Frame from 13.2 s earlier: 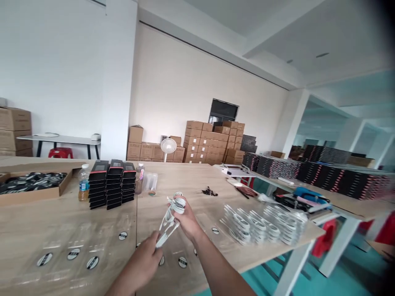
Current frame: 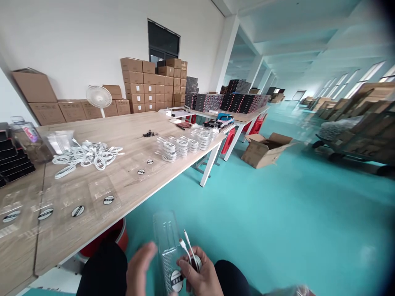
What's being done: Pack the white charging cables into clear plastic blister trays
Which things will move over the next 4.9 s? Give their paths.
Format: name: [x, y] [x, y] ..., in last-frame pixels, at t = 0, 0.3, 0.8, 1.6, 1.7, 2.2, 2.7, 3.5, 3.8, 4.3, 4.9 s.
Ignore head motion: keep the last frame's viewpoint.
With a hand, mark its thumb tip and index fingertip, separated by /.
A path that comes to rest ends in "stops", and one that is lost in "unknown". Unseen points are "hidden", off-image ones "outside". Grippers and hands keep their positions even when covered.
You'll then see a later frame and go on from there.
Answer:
clear plastic blister tray: [169, 253] [163, 267] [164, 274] [161, 275] [160, 274] [156, 274] [160, 268] [159, 276] [155, 273] [155, 268] [151, 281]
coiled white charging cable: [193, 258] [187, 268] [168, 278] [167, 278] [166, 277] [163, 276] [166, 273] [163, 279] [160, 277] [162, 276] [155, 290]
right hand: [178, 257]/[185, 261] [180, 261]/[184, 272] [166, 273]/[168, 286] [166, 275]/[170, 288] [166, 278]/[168, 286] [166, 277]/[160, 278] [170, 258]/[166, 270] [169, 276]/[168, 283] [170, 287]/[163, 272] [177, 284]/[175, 261] outside/[161, 276]

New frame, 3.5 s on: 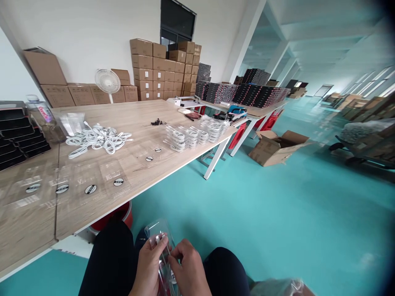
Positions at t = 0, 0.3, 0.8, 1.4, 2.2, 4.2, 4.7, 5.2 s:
clear plastic blister tray: [164, 255] [160, 252] [160, 248] [156, 258] [161, 257] [180, 131] [175, 129] [175, 129]
coiled white charging cable: [168, 258] [165, 256] [167, 255] [160, 266] [163, 267] [181, 131] [176, 128] [176, 128]
left hand: [169, 234]/[166, 235] [158, 228]/[156, 231] [156, 228]/[155, 228] [156, 235]/[155, 235] [162, 234]/[160, 234] unknown
right hand: [173, 256]/[172, 262] [174, 266]/[167, 252] [181, 264]/[179, 244] [166, 276]/[165, 255] [166, 262]/[164, 251] [181, 129]/[185, 124] [165, 142]/[164, 140] [167, 149]/[167, 158]

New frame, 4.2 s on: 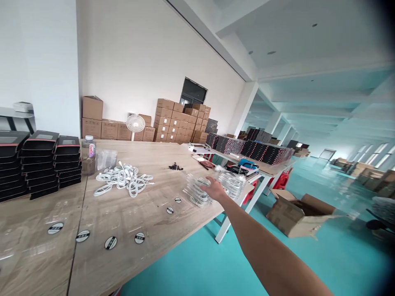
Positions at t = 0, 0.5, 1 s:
right hand: [202, 183]/[206, 178] [188, 196]/[186, 193] [187, 203]/[185, 213]

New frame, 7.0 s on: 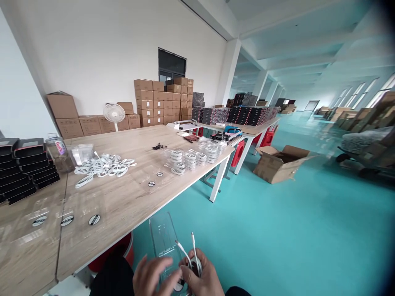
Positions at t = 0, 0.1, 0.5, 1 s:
clear plastic blister tray: [169, 251] [171, 254] [163, 277] [162, 286]
coiled white charging cable: [193, 262] [195, 267] [197, 275] [170, 287]
right hand: [179, 262]/[186, 263] [179, 265]/[188, 268] [187, 267]/[191, 279] [168, 285]/outside

